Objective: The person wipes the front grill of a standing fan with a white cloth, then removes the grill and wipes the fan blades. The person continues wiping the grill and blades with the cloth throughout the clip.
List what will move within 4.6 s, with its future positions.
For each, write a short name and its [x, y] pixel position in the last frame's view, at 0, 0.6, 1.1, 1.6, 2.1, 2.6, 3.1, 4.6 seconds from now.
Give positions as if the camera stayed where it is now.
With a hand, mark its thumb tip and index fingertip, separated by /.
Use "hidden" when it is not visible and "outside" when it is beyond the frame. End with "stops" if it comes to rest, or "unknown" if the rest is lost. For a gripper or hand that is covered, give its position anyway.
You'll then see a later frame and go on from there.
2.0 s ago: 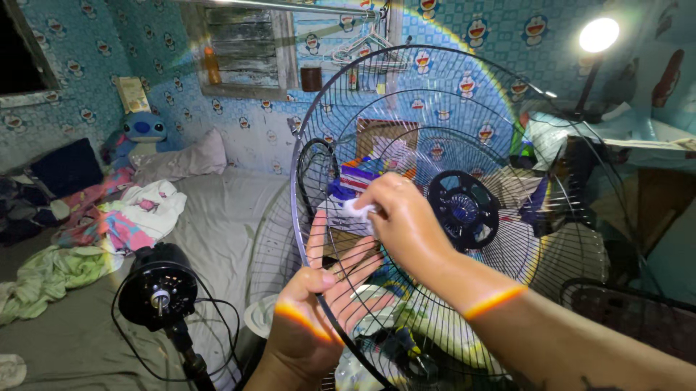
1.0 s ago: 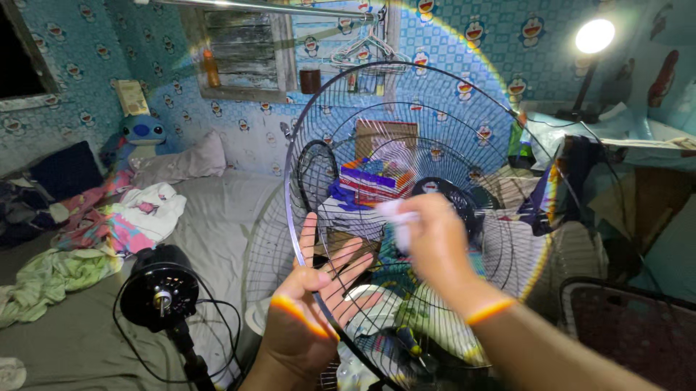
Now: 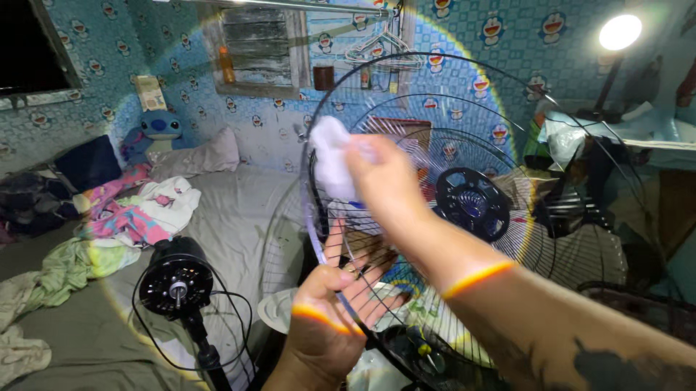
black wire fan grill: [471, 206] [448, 208] [423, 192] [427, 184] [437, 170] [438, 176] [446, 180] [473, 190]
white wiping cloth: [332, 157] [328, 176] [295, 267] [397, 213] [385, 174] [393, 184] [395, 189] [307, 196]
left hand: [344, 275]/[355, 232] [248, 190]/[352, 214] [285, 211]/[305, 204] [300, 264]/[313, 223] [310, 258]/[321, 212] [316, 268]/[325, 218] [319, 272]/[328, 219] [337, 280]/[353, 226]
right hand: [349, 156]/[345, 149] [335, 239]/[328, 166] [324, 321]/[288, 256] [406, 205]/[399, 201] [396, 185]/[391, 154] [406, 190]/[398, 181] [400, 200]/[399, 199] [341, 237]/[327, 212]

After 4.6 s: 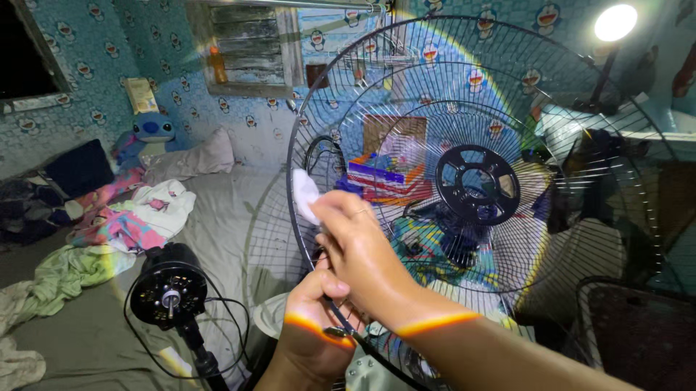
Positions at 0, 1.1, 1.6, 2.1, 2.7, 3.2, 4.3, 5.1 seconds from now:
black wire fan grill: [476, 187] [495, 187] [488, 178] [459, 181] [442, 180] [450, 179] [433, 171] [437, 177]
white wiping cloth: [306, 195] [326, 169] [328, 172] [359, 183] [416, 179] [396, 172] [402, 207] [414, 201]
left hand: [338, 282]/[353, 226] [342, 279]/[349, 213] [332, 277]/[337, 211] [320, 272]/[321, 207] [314, 272]/[312, 205] [321, 272]/[314, 201] [313, 261]/[304, 207] [318, 261]/[312, 213]
right hand: [341, 237]/[326, 212] [342, 190]/[333, 175] [339, 184]/[340, 174] [365, 196]/[367, 190] [415, 176]/[413, 171] [399, 173]/[399, 169] [415, 208]/[405, 200] [425, 201]/[423, 195]

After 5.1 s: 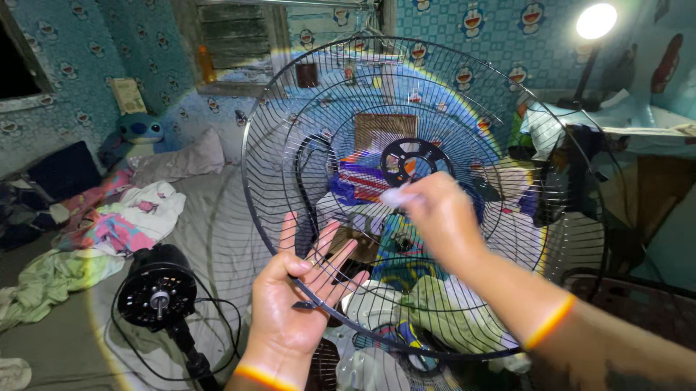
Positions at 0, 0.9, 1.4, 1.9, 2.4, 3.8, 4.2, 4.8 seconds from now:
black wire fan grill: [416, 174] [429, 174] [431, 177] [439, 185] [444, 188] [435, 194] [438, 194] [418, 198]
white wiping cloth: [396, 198] [369, 222] [348, 226] [348, 219] [319, 251] [469, 194] [432, 153] [378, 242]
left hand: [301, 261]/[295, 214] [309, 257]/[304, 211] [314, 257]/[307, 210] [322, 261]/[319, 211] [322, 261]/[340, 227] [308, 278]/[306, 217] [310, 284]/[310, 217] [303, 281]/[300, 227]
right hand: [407, 197]/[405, 192] [376, 229]/[372, 222] [360, 235]/[357, 227] [355, 228]/[363, 222] [331, 262]/[332, 254] [467, 196]/[470, 192] [434, 163]/[438, 160] [394, 255]/[394, 247]

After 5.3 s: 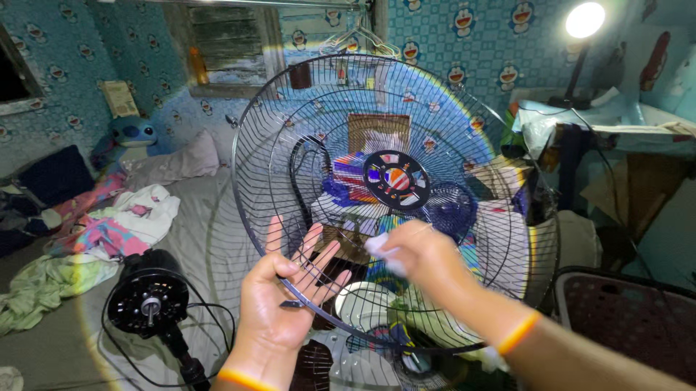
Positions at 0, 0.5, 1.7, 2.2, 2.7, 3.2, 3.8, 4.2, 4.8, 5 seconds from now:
black wire fan grill: [396, 182] [410, 166] [424, 167] [367, 172] [157, 221] outside outside outside outside outside
white wiping cloth: [383, 250] [340, 294] [402, 194] [363, 237] [234, 253] outside outside outside outside outside
left hand: [291, 265]/[281, 217] [293, 247]/[289, 202] [296, 241]/[298, 198] [239, 272]/[236, 223] outside outside unknown
right hand: [385, 263]/[382, 246] [355, 307]/[351, 304] [413, 191]/[411, 182] [369, 223]/[361, 221] [232, 206]/[209, 212] outside outside outside outside outside

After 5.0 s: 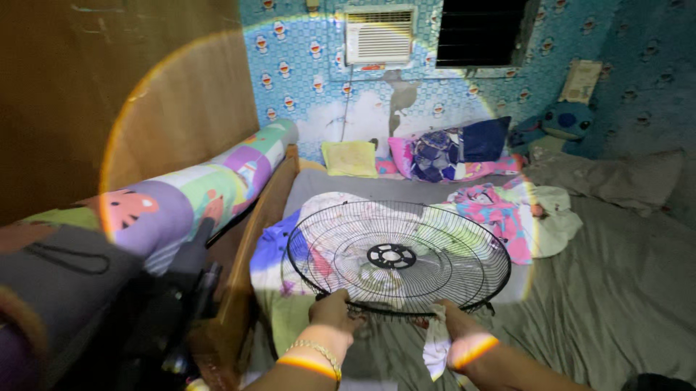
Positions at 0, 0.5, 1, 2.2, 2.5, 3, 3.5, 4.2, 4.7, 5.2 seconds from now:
black wire fan grill: [391, 256] [407, 253] [416, 255] outside stops
white wiping cloth: [436, 343] [449, 334] [453, 338] [486, 305] [606, 371] outside hidden hidden hidden hidden
left hand: [346, 291]/[345, 295] [361, 285]/[355, 290] [366, 289]/[364, 293] [383, 261]/[416, 263] [456, 315]/[507, 303] outside outside outside unknown
right hand: [437, 304]/[430, 312] [448, 297]/[442, 307] [453, 303]/[447, 313] [513, 264]/[490, 268] [627, 324]/[602, 315] outside unknown

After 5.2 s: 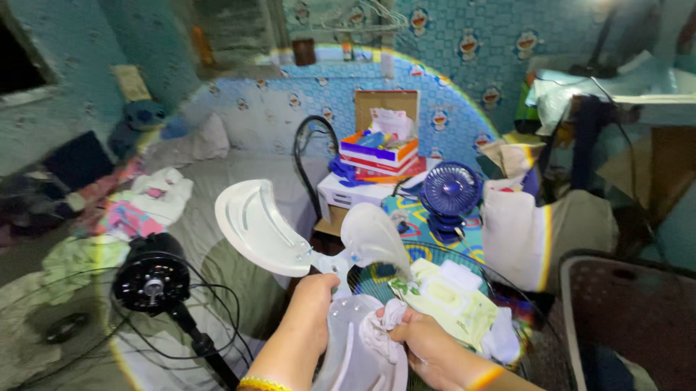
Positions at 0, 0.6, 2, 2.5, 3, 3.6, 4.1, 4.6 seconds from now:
white wiping cloth: [384, 327] [406, 297] [420, 362] stops
silver three-blade fan propeller: [337, 266] [344, 244] [321, 267] [319, 270] [318, 269] [303, 272] [317, 275] [337, 284]
left hand: [336, 277]/[340, 281] [345, 246]/[357, 248] [325, 271]/[340, 276] [323, 273]/[338, 278] [322, 274]/[336, 278] [307, 278]/[320, 281] [316, 285]/[321, 285] [347, 290]/[355, 284]
right hand: [390, 336]/[376, 315] [400, 298]/[392, 289] [398, 236]/[395, 242] [421, 237]/[417, 240] [428, 235]/[425, 237] [455, 235]/[454, 238] [368, 190]/[368, 188] [328, 222]/[333, 226]

